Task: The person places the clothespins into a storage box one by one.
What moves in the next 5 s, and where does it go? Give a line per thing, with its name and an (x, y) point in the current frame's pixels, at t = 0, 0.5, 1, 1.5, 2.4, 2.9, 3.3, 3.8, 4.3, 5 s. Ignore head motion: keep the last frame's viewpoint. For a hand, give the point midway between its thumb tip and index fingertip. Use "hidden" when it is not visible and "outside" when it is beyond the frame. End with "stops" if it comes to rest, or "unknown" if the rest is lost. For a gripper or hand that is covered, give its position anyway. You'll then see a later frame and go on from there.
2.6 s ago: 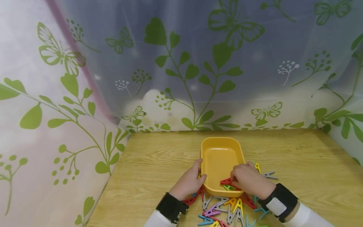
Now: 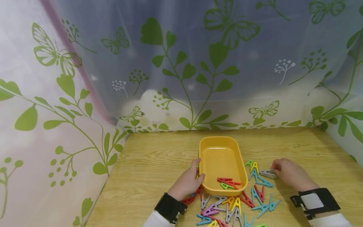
grey clothespin: (267, 173) (259, 158) (229, 169) (225, 185) (229, 185) stops
yellow clothespin: (255, 167) (255, 167) (255, 167) (255, 167) (255, 167) (255, 167) (255, 167) (256, 167) (260, 162) (236, 163)
right hand: (268, 167) (263, 157) (234, 165) (226, 179) (226, 180) (250, 159) (255, 167) (257, 171) (264, 166) (241, 166)

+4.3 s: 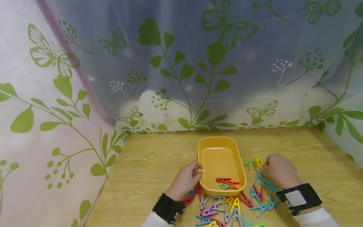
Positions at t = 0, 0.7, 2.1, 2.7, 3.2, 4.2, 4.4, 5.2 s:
yellow clothespin: (258, 162) (234, 163) (225, 185) (213, 183) stops
blue clothespin: (259, 177) (259, 177) (259, 177) (259, 177) (259, 177) (258, 176) (257, 176) (252, 161)
right hand: (263, 165) (240, 166) (230, 181) (233, 172) (250, 164) (258, 174) (258, 174) (253, 163)

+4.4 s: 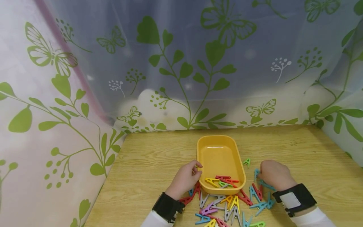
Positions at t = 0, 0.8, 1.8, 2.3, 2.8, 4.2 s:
blue clothespin: (256, 174) (252, 160) (229, 178) (229, 183) stops
right hand: (257, 173) (253, 161) (231, 177) (231, 179) (234, 168) (245, 167)

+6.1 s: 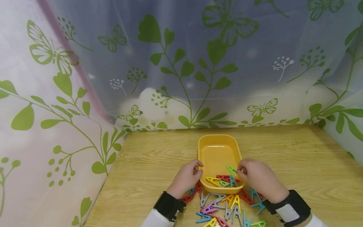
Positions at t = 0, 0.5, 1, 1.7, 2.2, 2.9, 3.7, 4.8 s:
green clothespin: (231, 170) (230, 182) (229, 182) (223, 180) stops
teal blue clothespin: (270, 185) (270, 185) (270, 185) (270, 185) (270, 185) (270, 184) (246, 166) (234, 182)
right hand: (235, 170) (231, 178) (231, 178) (245, 163) (258, 169) (261, 171) (240, 160) (229, 175)

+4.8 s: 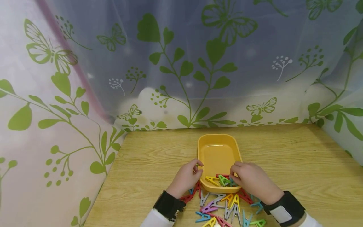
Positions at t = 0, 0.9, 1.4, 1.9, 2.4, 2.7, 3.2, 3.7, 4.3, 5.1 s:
red clothespin: (259, 190) (259, 190) (259, 190) (259, 190) (259, 190) (259, 190) (259, 190) (259, 190) (262, 191) (253, 157)

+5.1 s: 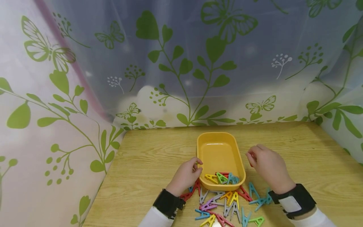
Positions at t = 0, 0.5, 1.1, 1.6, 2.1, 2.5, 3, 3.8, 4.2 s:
red clothespin: (252, 155) (248, 155) (242, 160) (236, 166) (235, 168) (231, 168) stops
right hand: (245, 153) (239, 153) (232, 157) (230, 163) (229, 166) (229, 165) (228, 165) (246, 163) (246, 164)

